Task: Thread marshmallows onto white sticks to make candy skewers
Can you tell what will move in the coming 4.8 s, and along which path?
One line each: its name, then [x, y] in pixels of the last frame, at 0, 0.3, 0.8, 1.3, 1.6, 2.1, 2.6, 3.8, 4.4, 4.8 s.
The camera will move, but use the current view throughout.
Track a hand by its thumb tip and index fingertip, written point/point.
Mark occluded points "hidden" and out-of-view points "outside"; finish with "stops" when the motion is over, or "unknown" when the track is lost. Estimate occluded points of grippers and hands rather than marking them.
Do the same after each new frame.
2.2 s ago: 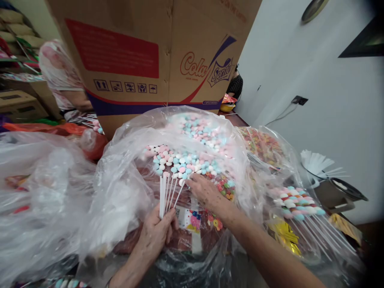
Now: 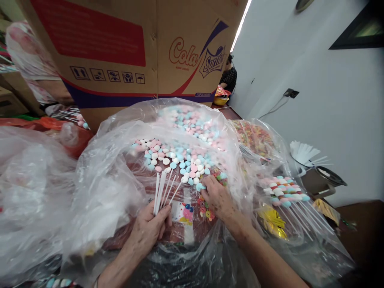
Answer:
bunch of white sticks: [162, 192] [163, 192] [163, 192] [165, 193] [166, 194] [172, 198] [172, 197] hidden [161, 192] [163, 192]
marshmallow skewer with blue base: hidden hidden hidden hidden hidden [184, 196] [183, 195] [177, 195] stops
blue marshmallow: [200, 186] [198, 188] [200, 187] [199, 186] [199, 186] [199, 181] [193, 181] [183, 186] [174, 196] [175, 195]
left hand: [172, 205]/[170, 212] [171, 206]/[170, 214] [171, 206]/[170, 213] [173, 207]/[171, 218] [174, 208]/[172, 219] stops
right hand: [205, 189]/[201, 190] [201, 192]/[198, 193] [205, 189]/[201, 189] [202, 188]/[195, 193] [202, 188]/[196, 191] [198, 181]/[199, 179] [194, 179]/[193, 174] [187, 190]/[180, 181] [199, 193]/[195, 185] [232, 199]/[227, 197]

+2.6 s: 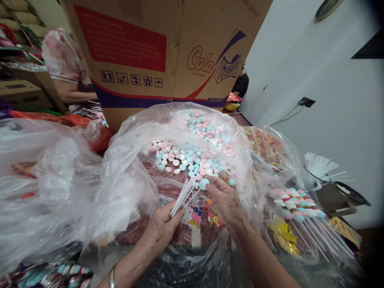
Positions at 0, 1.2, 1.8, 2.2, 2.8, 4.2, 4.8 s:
bunch of white sticks: [182, 198] hidden [172, 192] [173, 192] [173, 193] [175, 194] [183, 198]
marshmallow skewer with blue base: [193, 198] [187, 197] [184, 197] [185, 197] [185, 197] [187, 198] [191, 203]
blue marshmallow: [204, 184] [193, 188] [184, 197] [185, 197] [185, 197] [187, 198] [191, 203]
right hand: [206, 183]/[204, 178] [197, 193]/[190, 183] [208, 196]/[204, 189] [241, 207]/[236, 203] [229, 200]/[223, 199] [217, 192]/[215, 196] [210, 186]/[210, 184]

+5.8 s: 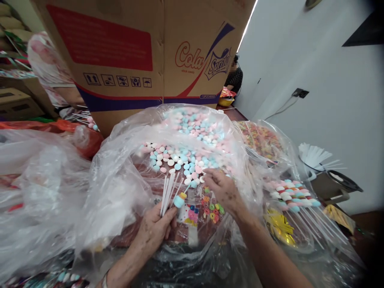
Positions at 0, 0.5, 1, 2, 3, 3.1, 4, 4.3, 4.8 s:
bunch of white sticks: [169, 193] [167, 193] [167, 193] [168, 194] [169, 194] [169, 194] [169, 195] [171, 196] [175, 198]
right hand: [202, 180]/[197, 178] [194, 184]/[192, 188] [206, 175]/[204, 175] [206, 185]/[202, 184] [203, 187]/[202, 187] [206, 185]/[205, 185] [207, 187]/[200, 189] [206, 185]/[200, 185] [198, 185]/[198, 180]

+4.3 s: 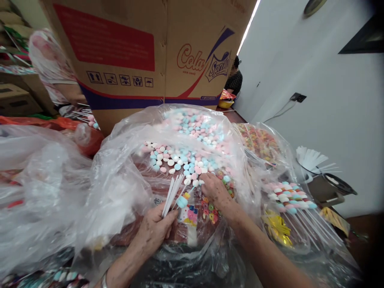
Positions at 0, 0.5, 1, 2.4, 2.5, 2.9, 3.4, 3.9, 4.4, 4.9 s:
blue marshmallow: hidden [198, 184] [194, 185] [188, 190] stops
right hand: [206, 185]/[201, 185] [200, 185]/[199, 179] [197, 188]/[192, 181] [218, 181]/[215, 184] [217, 182]/[214, 185] [214, 180]/[208, 179] [208, 186]/[202, 189] [207, 179]/[202, 179] [209, 192]/[206, 197] [209, 194]/[205, 198]

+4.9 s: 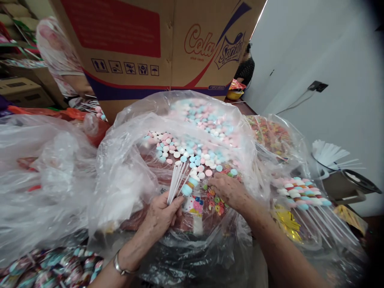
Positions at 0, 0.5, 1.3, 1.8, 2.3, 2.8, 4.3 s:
bunch of white sticks: [176, 182] [175, 183] [183, 189] [182, 188] [175, 185] [172, 184] [175, 183]
green candy ring: hidden [206, 185] [206, 179] [202, 182] [195, 178] stops
right hand: [214, 187]/[211, 191] [205, 184]/[203, 179] [206, 180]/[207, 176] [206, 184]/[198, 182] [214, 170]/[206, 166] [202, 170]/[198, 172] [212, 174]/[209, 178]

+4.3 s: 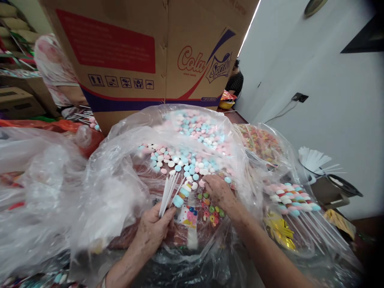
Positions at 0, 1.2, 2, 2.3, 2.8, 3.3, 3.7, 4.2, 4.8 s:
marshmallow skewer with blue base: [181, 197] [185, 199] [183, 199] [181, 198] [198, 196] [299, 188] hidden hidden hidden
blue marshmallow: [178, 201] [182, 204] [179, 203] [177, 203] [196, 200] hidden hidden hidden hidden
blue marshmallow: [185, 191] [189, 194] [186, 196] [183, 195] [200, 187] hidden hidden hidden hidden
pink marshmallow: [202, 183] [199, 180] [190, 186] [188, 186] [207, 180] hidden hidden hidden hidden
right hand: [206, 183]/[203, 187] [200, 180]/[199, 176] [195, 191]/[187, 183] [193, 192]/[185, 183] [201, 190]/[204, 171] [309, 189]/[298, 176] [253, 171]/[246, 166] [198, 186]/[194, 185] [191, 187]/[185, 189]

